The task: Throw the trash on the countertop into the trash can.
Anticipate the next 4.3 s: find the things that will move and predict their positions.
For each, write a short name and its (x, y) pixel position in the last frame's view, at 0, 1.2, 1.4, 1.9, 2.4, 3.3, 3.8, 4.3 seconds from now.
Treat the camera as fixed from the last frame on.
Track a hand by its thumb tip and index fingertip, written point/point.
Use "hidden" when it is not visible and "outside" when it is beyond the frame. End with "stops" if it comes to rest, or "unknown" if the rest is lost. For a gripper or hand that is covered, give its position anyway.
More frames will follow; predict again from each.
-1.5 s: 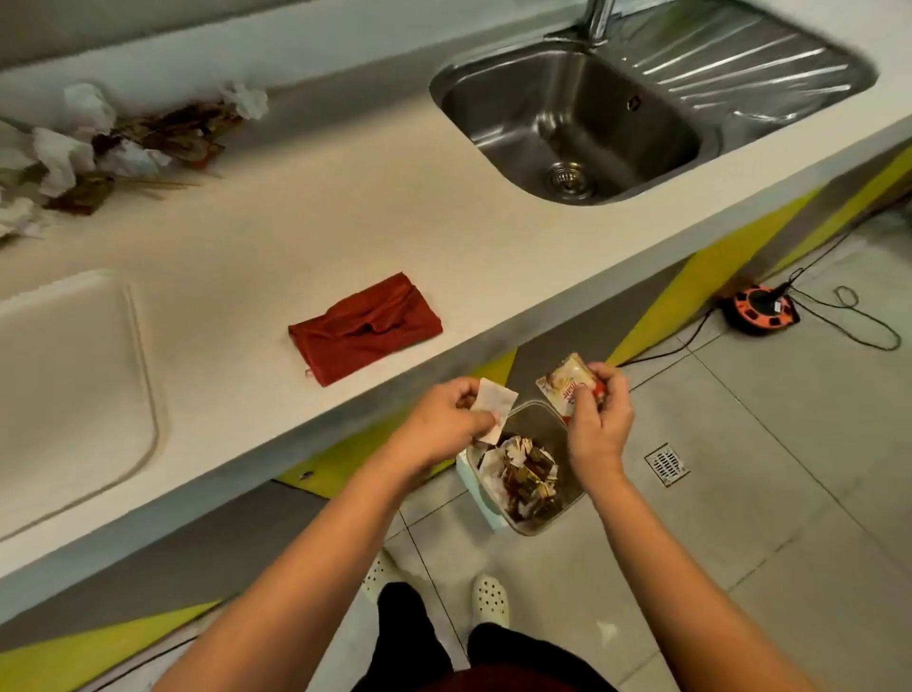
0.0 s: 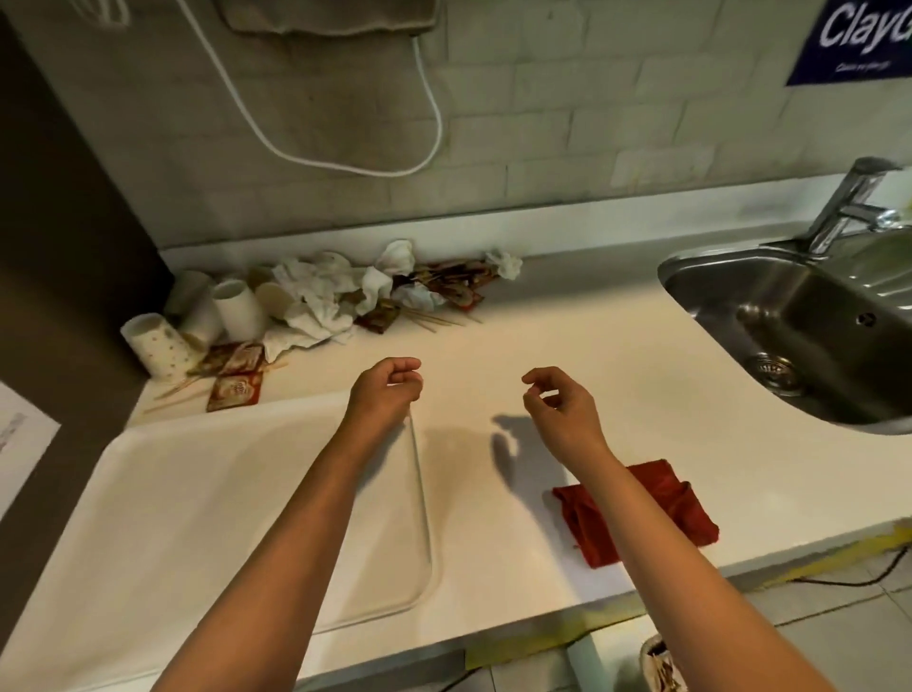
wooden stirrer: hidden hidden hidden (449, 302) (429, 245) (509, 331) (702, 476) (774, 673)
bunch of brown and gold sachets: (459, 291) (445, 286) (445, 287) (455, 282) (482, 259) (571, 353) (738, 492) (851, 689)
crumpled white tissue: (418, 297) (418, 297) (418, 297) (450, 302) (472, 339) stops
left hand: (414, 375)/(419, 362) (422, 325)/(432, 318) (418, 339)/(424, 327) (437, 294)/(441, 292) (417, 255)/(422, 254) (493, 373)/(511, 354) (674, 527)/(703, 515) outside
right hand: (531, 391)/(519, 381) (451, 299)/(452, 282) (449, 298)/(452, 288) (470, 292)/(463, 278) (511, 256)/(508, 252) (597, 356)/(590, 344) (795, 498)/(778, 485) outside/(881, 691)

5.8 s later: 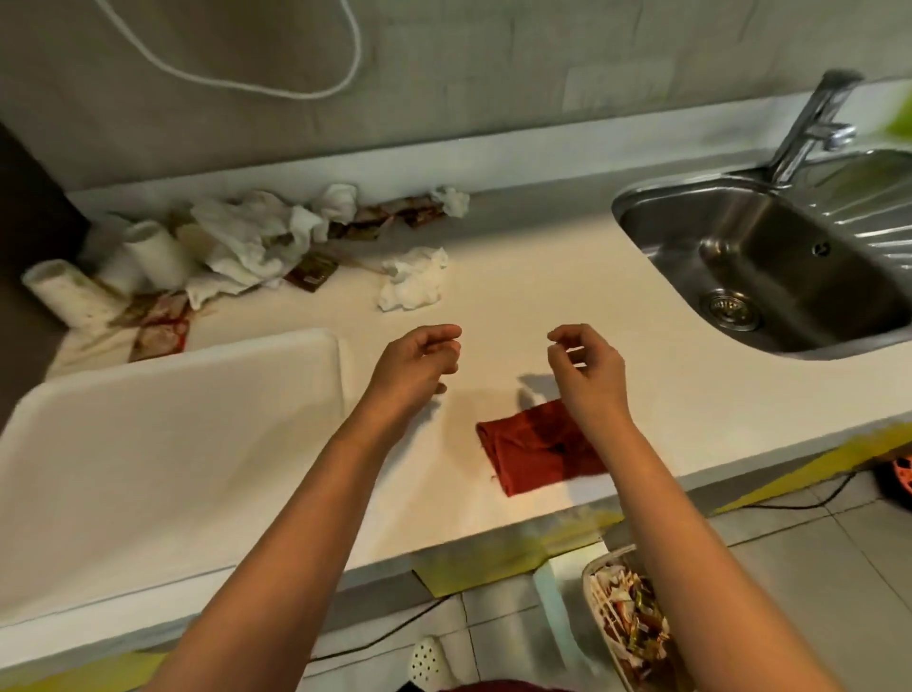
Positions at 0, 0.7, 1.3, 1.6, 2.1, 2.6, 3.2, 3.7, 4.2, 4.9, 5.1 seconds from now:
crumpled white tissue: (413, 278) (413, 278) (428, 269) (432, 265) (431, 263) (437, 255) (452, 247) (465, 243) (473, 271) (557, 385) (631, 402)
bunch of wooden stirrers: (362, 264) (362, 264) (362, 264) (371, 266) (377, 267) (398, 258) (403, 260) (410, 221) (388, 236) (481, 390) (547, 413)
left hand: (448, 344)/(456, 329) (337, 276)/(341, 256) (342, 253)/(349, 256) (346, 255)/(348, 258) (340, 260)/(348, 261) (361, 251)/(378, 241) (392, 254)/(387, 255) (389, 230)/(390, 226) (385, 241)/(405, 237) (468, 401)/(501, 393) (533, 442)/(553, 446)
right hand: (549, 345)/(540, 337) (410, 292)/(412, 259) (439, 272)/(433, 268) (446, 268)/(439, 264) (443, 266)/(438, 262) (452, 257)/(447, 253) (463, 252)/(460, 244) (472, 249)/(472, 242) (488, 275)/(488, 263) (569, 376)/(570, 353) (639, 425)/(649, 384)

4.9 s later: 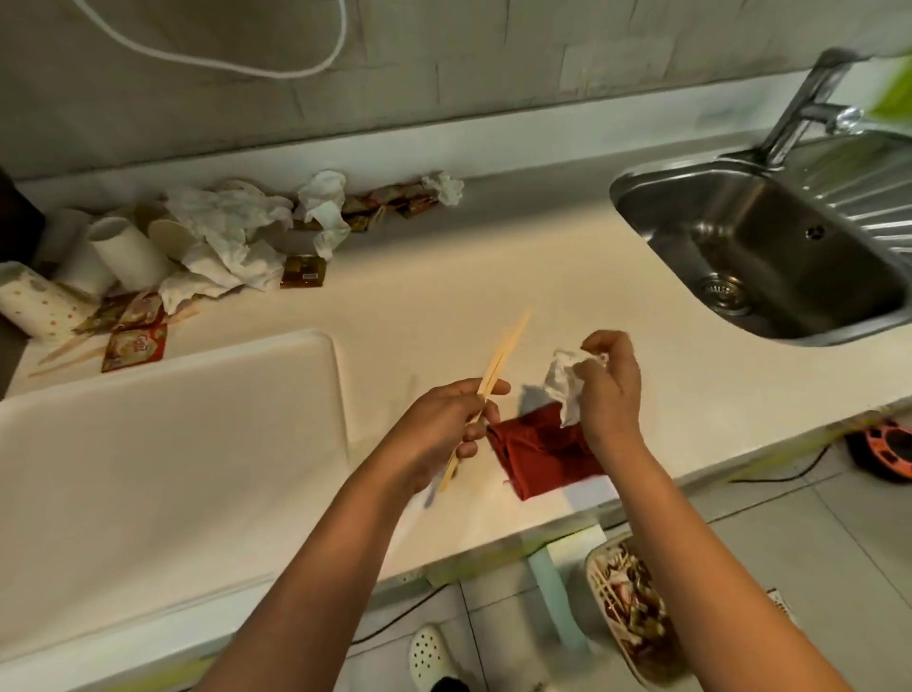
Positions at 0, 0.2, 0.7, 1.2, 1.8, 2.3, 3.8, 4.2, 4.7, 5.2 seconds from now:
crumpled white tissue: (569, 382) (645, 398) (770, 565) (683, 618) stops
bunch of wooden stirrers: (486, 388) (555, 409) (685, 592) (658, 619) (658, 619) hidden hidden hidden hidden hidden
small white tissue wad: (445, 187) (445, 187) (445, 187) (445, 187) (445, 187) (445, 187) (435, 189) (451, 199) (456, 240) (497, 308)
wooden stirrer: hidden hidden hidden hidden hidden hidden hidden hidden (389, 219) (451, 264)
left hand: (475, 401)/(510, 393) (545, 443)/(567, 447) (678, 656)/(703, 656) (700, 600)/(687, 592) (691, 439)/(697, 416) (406, 317)/(412, 303) (375, 197)/(369, 185) (357, 209)/(378, 213) (379, 242)/(384, 238) (432, 307)/(443, 298)
right hand: (581, 372)/(581, 347) (653, 421)/(663, 377) (771, 583)/(769, 551) (707, 602)/(707, 578) (714, 433)/(719, 413) (500, 337)/(492, 316) (444, 201)/(431, 173) (459, 198)/(448, 188) (463, 233)/(459, 227) (505, 301)/(508, 287)

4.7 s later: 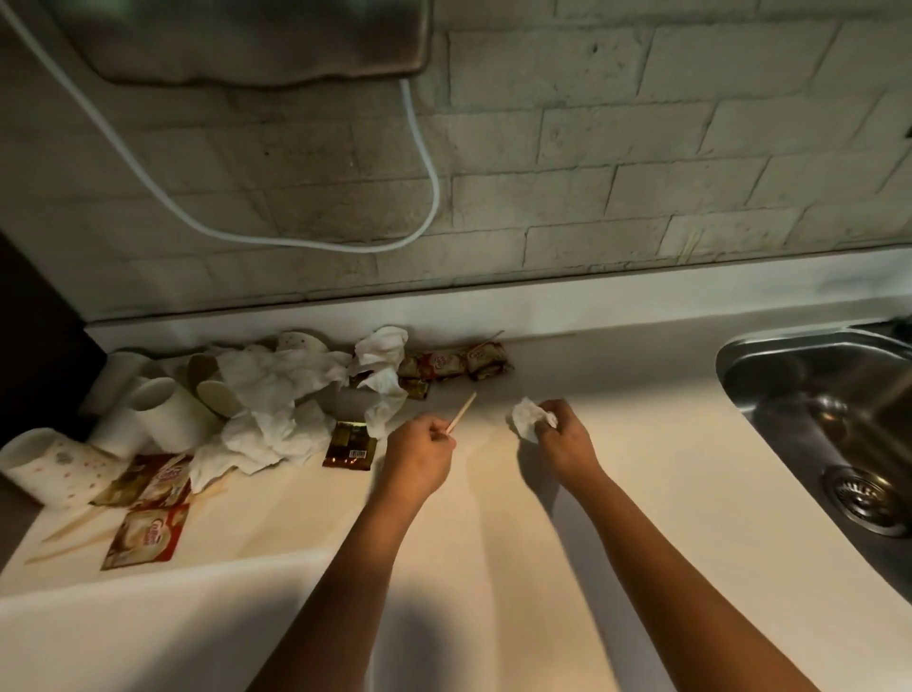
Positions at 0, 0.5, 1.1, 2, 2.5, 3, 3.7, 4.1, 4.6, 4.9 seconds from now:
small white tissue wad: (532, 419) (592, 571) outside outside outside hidden hidden hidden hidden hidden
wooden stirrer: (460, 414) (547, 551) outside outside hidden hidden hidden hidden hidden hidden
left hand: (444, 438)/(450, 430) (512, 593)/(530, 592) outside outside outside (441, 552)/(451, 544) (445, 384)/(445, 365) (455, 380)/(452, 358) (442, 377)/(442, 369) (436, 372)/(437, 364)
right hand: (543, 424)/(538, 412) (613, 588)/(617, 567) outside outside outside (541, 547)/(525, 530) (548, 360)/(518, 340) (500, 361)/(489, 339) (504, 357)/(505, 350) (502, 362)/(506, 344)

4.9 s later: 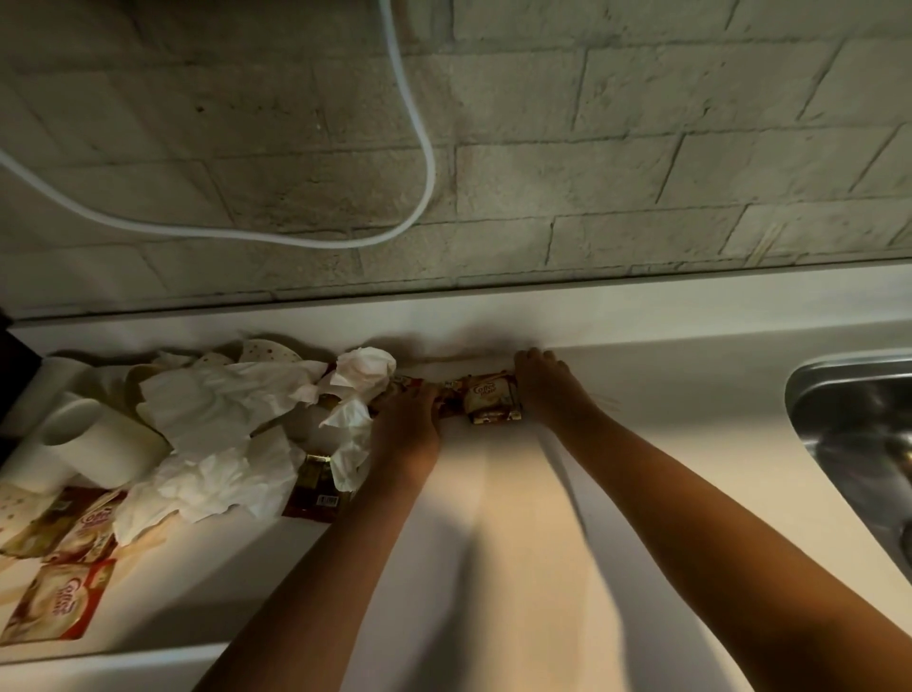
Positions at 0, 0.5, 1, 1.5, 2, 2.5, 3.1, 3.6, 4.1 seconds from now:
strip of two brown and gold sachets: (403, 388) (402, 387) (412, 365) (450, 487) outside outside outside hidden hidden
long thin wooden stick: (601, 399) (581, 385) (559, 368) (607, 494) outside outside outside outside hidden
left hand: (431, 398)/(435, 385) (422, 398)/(430, 387) (391, 365)/(395, 361) (403, 458)/(419, 459) outside outside outside outside outside
right hand: (515, 383)/(522, 359) (527, 396)/(531, 376) (593, 431)/(591, 412) (630, 579)/(617, 625) outside outside outside outside outside

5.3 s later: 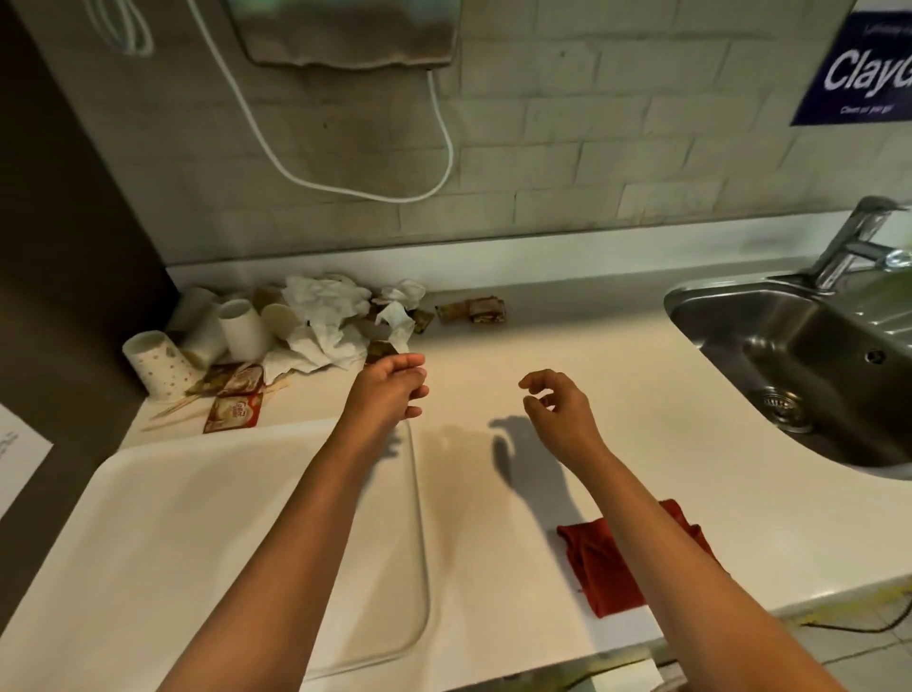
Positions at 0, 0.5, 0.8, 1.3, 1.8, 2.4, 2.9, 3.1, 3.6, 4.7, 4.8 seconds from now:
gold coffee sachet: (452, 311) (452, 311) (454, 310) (457, 307) (457, 304) (487, 354) (615, 482) (732, 587) outside hidden hidden
red and cream creamer sachet: (486, 310) (486, 310) (486, 310) (491, 310) (499, 305) (554, 351) (675, 465) (808, 571) outside hidden hidden
small red-edged sachet: hidden hidden hidden (465, 308) (469, 300) (464, 331) stops
left hand: (421, 370)/(426, 358) (444, 332)/(447, 320) (467, 298)/(467, 286) (468, 325)/(453, 294) (457, 297)/(452, 290) (482, 353)/(483, 328) (602, 473)/(605, 440) (705, 566)/(717, 532) outside (501, 389)/(508, 375) (481, 375)/(487, 362)
right hand: (531, 398)/(519, 388) (514, 345)/(508, 335) (502, 316)/(504, 295) (486, 320)/(484, 297) (502, 311)/(508, 304) (555, 361)/(564, 339) (684, 474)/(688, 444) (810, 572)/(818, 546) outside (572, 429)/(562, 414) (555, 413)/(545, 399)

